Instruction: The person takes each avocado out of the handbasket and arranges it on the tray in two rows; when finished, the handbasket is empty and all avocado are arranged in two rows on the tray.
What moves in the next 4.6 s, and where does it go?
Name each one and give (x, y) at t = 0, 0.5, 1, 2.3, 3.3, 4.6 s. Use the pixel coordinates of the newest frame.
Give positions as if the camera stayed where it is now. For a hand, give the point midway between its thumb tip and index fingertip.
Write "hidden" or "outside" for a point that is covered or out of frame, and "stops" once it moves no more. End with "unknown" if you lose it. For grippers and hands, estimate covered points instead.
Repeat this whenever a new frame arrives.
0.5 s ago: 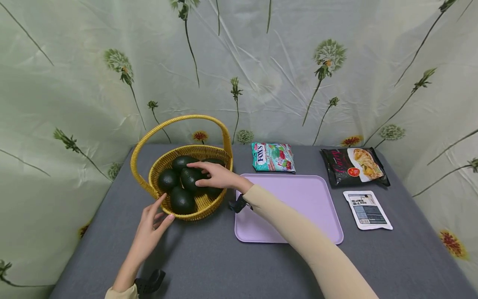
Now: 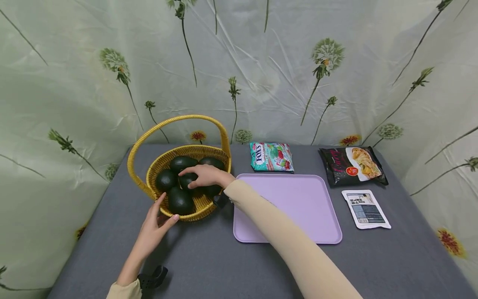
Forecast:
dark green avocado: (189, 181) (190, 180) (189, 182) (252, 182) (250, 187) (248, 187)
right hand: (179, 181) (183, 178) (179, 183) (247, 178) (249, 180) (205, 177)

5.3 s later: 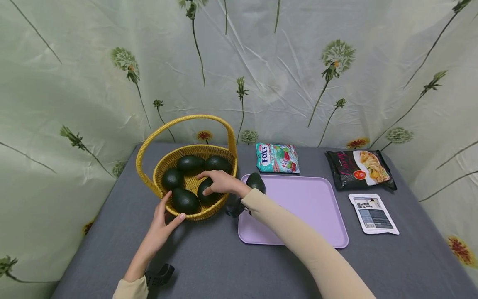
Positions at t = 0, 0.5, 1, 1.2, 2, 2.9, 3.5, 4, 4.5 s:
dark green avocado: (209, 192) (209, 191) (218, 176) (234, 170) (288, 186) stops
right hand: (196, 186) (197, 187) (209, 173) (228, 167) (283, 182) (282, 184) (281, 172) (229, 171) (181, 196)

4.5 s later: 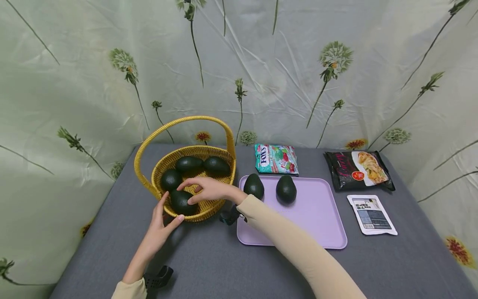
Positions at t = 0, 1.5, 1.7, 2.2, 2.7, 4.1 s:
dark green avocado: (184, 203) (236, 171) (264, 167) (316, 184) (318, 191) (319, 192)
right hand: (180, 197) (230, 168) (260, 165) (314, 181) (316, 189) (294, 170)

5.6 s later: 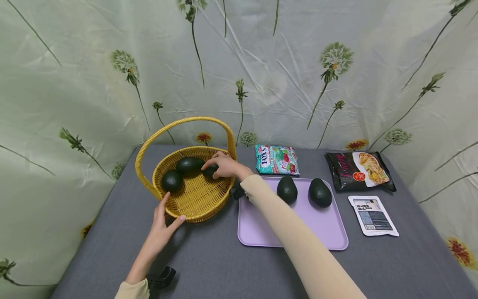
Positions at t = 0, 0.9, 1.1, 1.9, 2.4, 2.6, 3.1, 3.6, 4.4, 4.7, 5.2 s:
dark green avocado: (213, 170) (210, 174) (207, 171) (193, 198) (205, 183) (215, 175) (248, 176) (265, 194) (258, 223) (256, 223) (254, 224)
right hand: (205, 173) (200, 173) (200, 169) (183, 195) (197, 180) (205, 172) (239, 175) (256, 192) (250, 224) stops

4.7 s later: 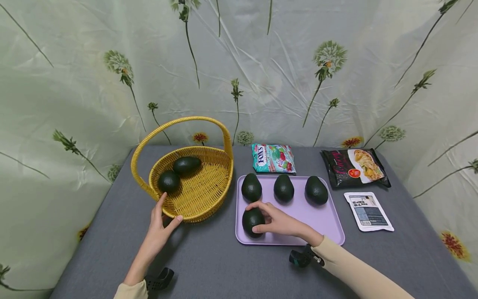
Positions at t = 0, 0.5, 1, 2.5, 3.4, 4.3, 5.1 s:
right hand: (247, 220) (248, 219) (249, 218) (250, 220) (228, 182) (184, 161) (180, 167)

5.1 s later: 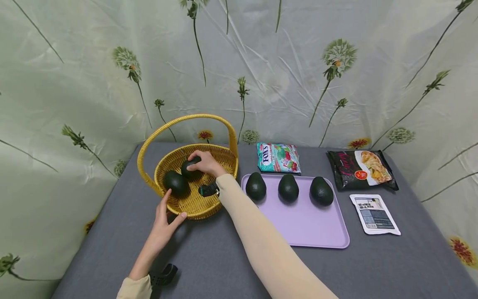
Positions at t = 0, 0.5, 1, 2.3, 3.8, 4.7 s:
dark green avocado: (192, 169) (193, 169) (197, 161) (290, 201) (298, 226) (296, 226)
right hand: (185, 165) (187, 165) (190, 154) (287, 196) (292, 218) (289, 220)

